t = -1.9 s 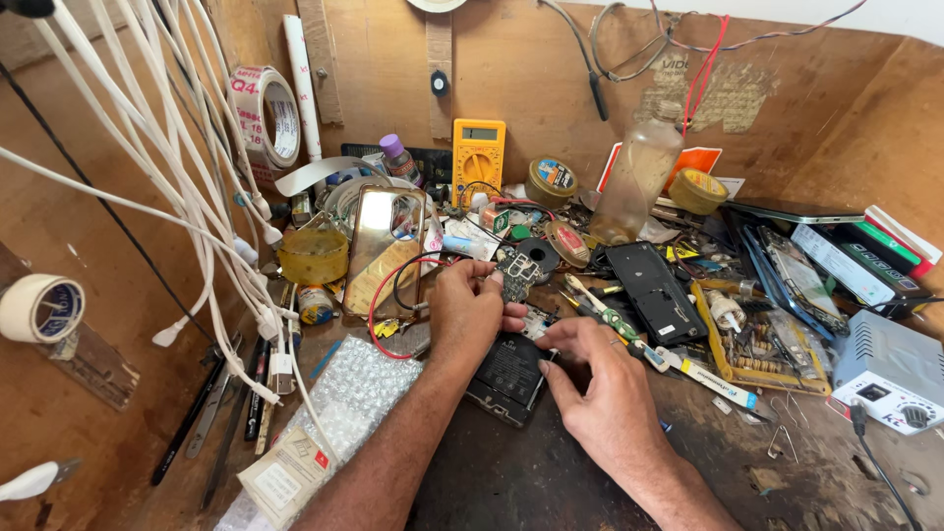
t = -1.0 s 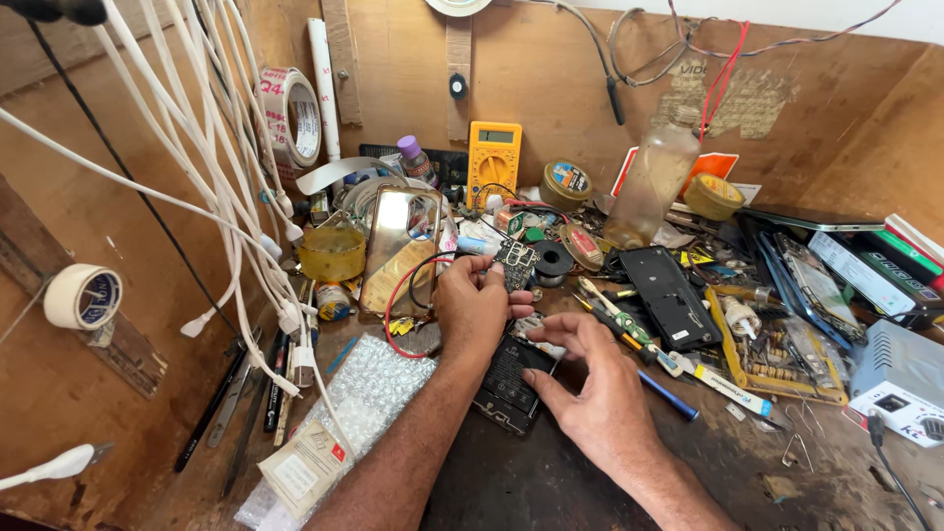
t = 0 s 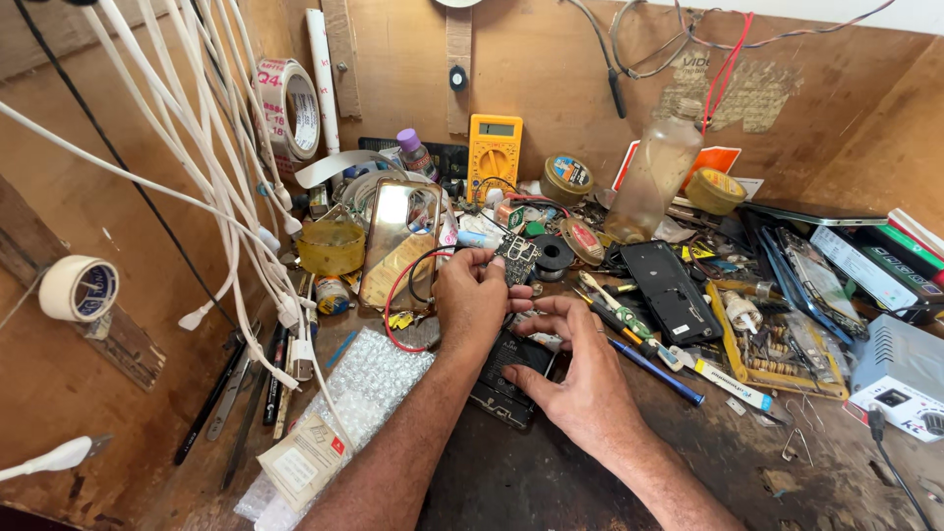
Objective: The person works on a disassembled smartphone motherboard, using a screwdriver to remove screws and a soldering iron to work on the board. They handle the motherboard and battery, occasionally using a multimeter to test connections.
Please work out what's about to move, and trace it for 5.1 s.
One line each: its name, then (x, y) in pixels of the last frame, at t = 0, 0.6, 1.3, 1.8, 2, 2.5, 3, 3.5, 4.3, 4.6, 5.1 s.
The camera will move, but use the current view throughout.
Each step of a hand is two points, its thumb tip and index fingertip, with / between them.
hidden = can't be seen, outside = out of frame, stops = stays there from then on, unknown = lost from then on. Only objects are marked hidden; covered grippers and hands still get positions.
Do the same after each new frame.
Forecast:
smartphone motherboard: (516, 258) (517, 257) (516, 257) (569, 292) (572, 313) (562, 309) (555, 309) (547, 314) (537, 319) stops
red and black multimeter probes with leads: (419, 302) (419, 302) (419, 302) (419, 302) (419, 302) (459, 286) (465, 282) (454, 290) (449, 301) stops
left hand: (499, 257)/(500, 256) (499, 257)/(499, 251) (497, 257)/(498, 254) (543, 278)/(555, 267) (565, 293)/(565, 263) (496, 331)/(496, 309) (481, 333)/(480, 319) (474, 324)/(461, 304) (529, 353)/(496, 307) (538, 385)/(494, 305) (534, 388)/(494, 309)
right hand: (505, 378)/(534, 306) (516, 366)/(564, 296) (584, 326)/(595, 310) (602, 311)/(628, 287) (589, 315)/(595, 295) (579, 315)/(586, 296) (579, 318)/(581, 302) (571, 317)/(570, 302) (565, 318)/(565, 302) (562, 320)/(563, 308) (563, 323)/(564, 312)

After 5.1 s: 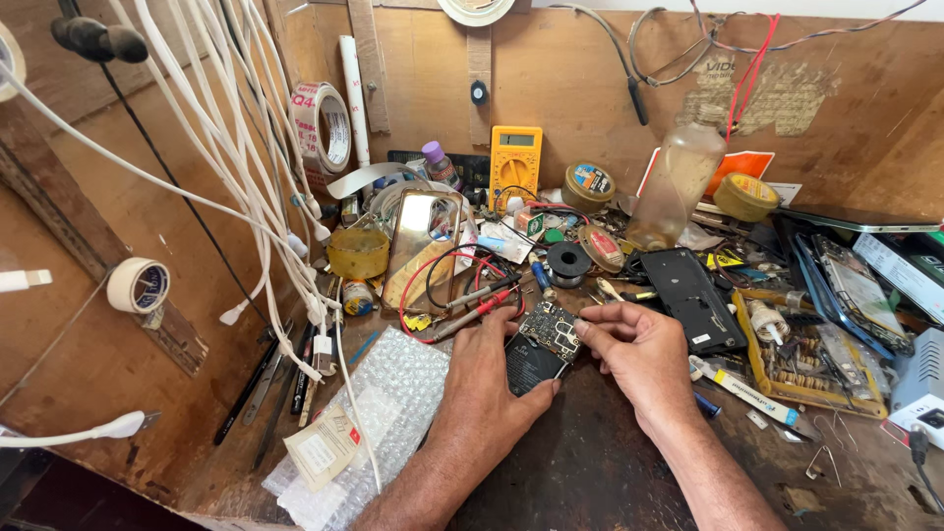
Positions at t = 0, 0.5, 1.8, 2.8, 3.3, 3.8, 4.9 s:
right hand: (580, 329)/(582, 319) (580, 329)/(581, 323) (579, 327)/(581, 327) (577, 326)/(581, 325) (572, 327)/(581, 325) (567, 341)/(579, 325) (553, 344)/(557, 292)

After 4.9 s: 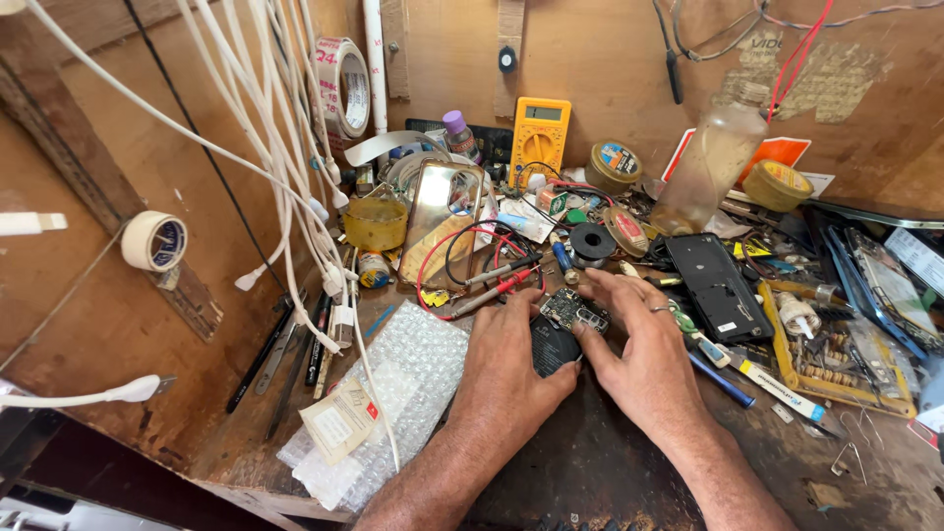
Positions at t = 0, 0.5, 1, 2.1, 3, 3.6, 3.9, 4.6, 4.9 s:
right hand: (579, 327)/(586, 273) (576, 328)/(592, 269) (598, 323)/(622, 293) (602, 321)/(612, 289) (599, 322)/(604, 304) (599, 318)/(601, 308) (606, 309)/(604, 307) stops

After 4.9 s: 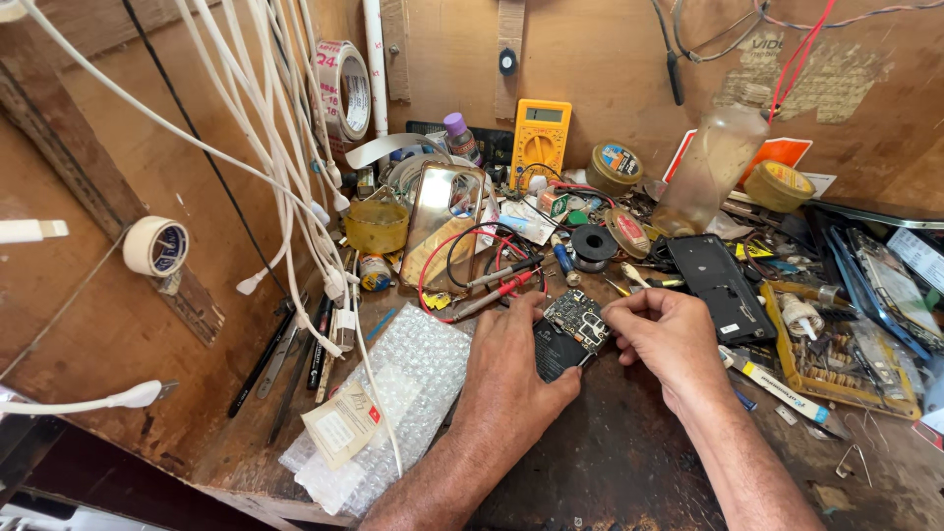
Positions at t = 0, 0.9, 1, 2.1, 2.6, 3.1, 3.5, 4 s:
right hand: (607, 311)/(609, 314) (614, 315)/(613, 316) (616, 313)/(615, 316) (616, 314)/(616, 313) (610, 315)/(609, 314) (604, 314)/(604, 315) (601, 335)/(603, 315) (601, 333)/(606, 322)

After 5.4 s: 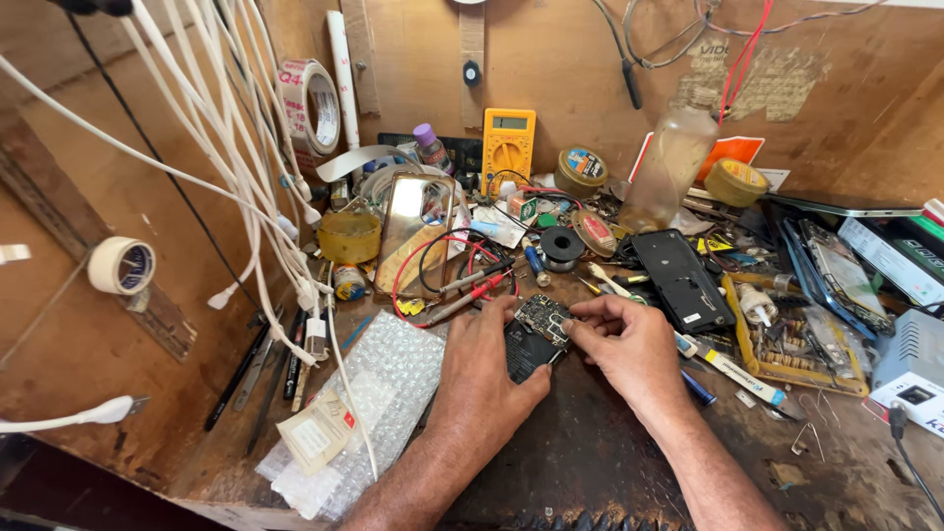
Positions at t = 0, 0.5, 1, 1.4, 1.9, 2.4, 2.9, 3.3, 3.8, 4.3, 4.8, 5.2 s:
smartphone motherboard: (546, 319) (549, 317) (556, 298) (563, 303) (560, 296) (558, 300) (556, 301) (559, 303) (557, 304) (558, 306) (553, 309) (556, 315)
left hand: (541, 373)/(509, 299) (540, 373)/(485, 283) (554, 359)/(478, 269) (547, 307)/(512, 268) (535, 303)/(552, 290) (537, 305)/(546, 298) (543, 294)/(540, 296) (546, 295)/(545, 298) (545, 297)/(541, 297) (547, 299)/(541, 297) (536, 275)/(541, 291) (543, 281)/(544, 293)
right hand: (570, 325)/(572, 314) (593, 298)/(590, 297) (583, 296)/(580, 299) (582, 302)/(576, 301) (571, 294)/(569, 285) (568, 298)/(569, 292) (578, 300)/(571, 293) (576, 308)/(575, 298) (570, 310)/(571, 298) (571, 312)/(573, 300) (578, 299)/(572, 298) (577, 304)/(572, 298)

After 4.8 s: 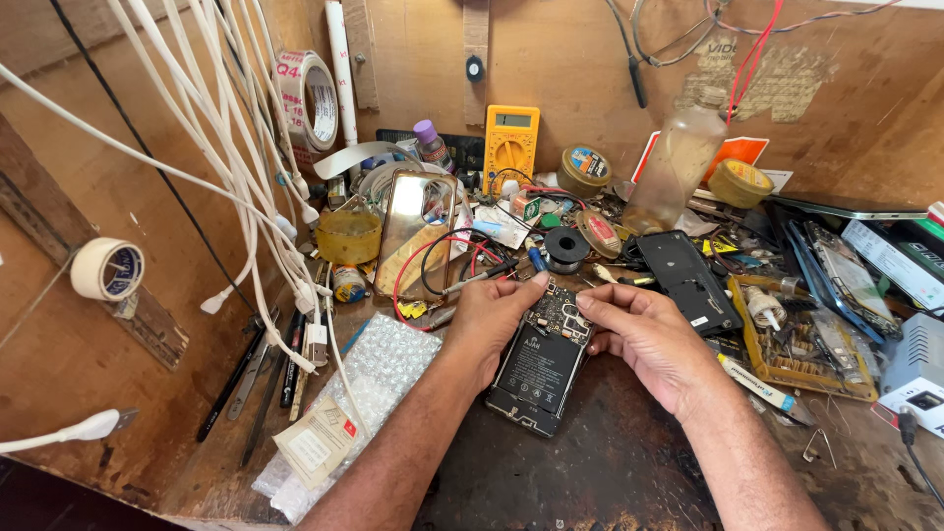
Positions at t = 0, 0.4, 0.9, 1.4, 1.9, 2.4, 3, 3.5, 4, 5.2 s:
smartphone motherboard: (561, 313) (564, 319) (561, 321) (566, 326) (564, 320) (560, 320) (588, 282) (598, 299) stops
opened smartphone body with black battery: (540, 364) (543, 370) (541, 372) (542, 377) (542, 371) (541, 374) (559, 327) (562, 335) stops
left hand: (544, 278)/(548, 294) (550, 285)/(551, 297) (551, 278)/(554, 302) (557, 296)/(552, 303) (553, 289)/(546, 299) (560, 310)/(549, 301) (541, 274)/(551, 290) (553, 318)/(558, 285) stops
right hand: (587, 303)/(580, 302) (587, 308)/(580, 302) (582, 311)/(581, 306) (575, 315)/(574, 311) (591, 302)/(582, 308) (583, 316)/(584, 313) (622, 282)/(620, 281) (601, 291)/(598, 291) (606, 289)/(599, 290) (611, 275)/(600, 274)

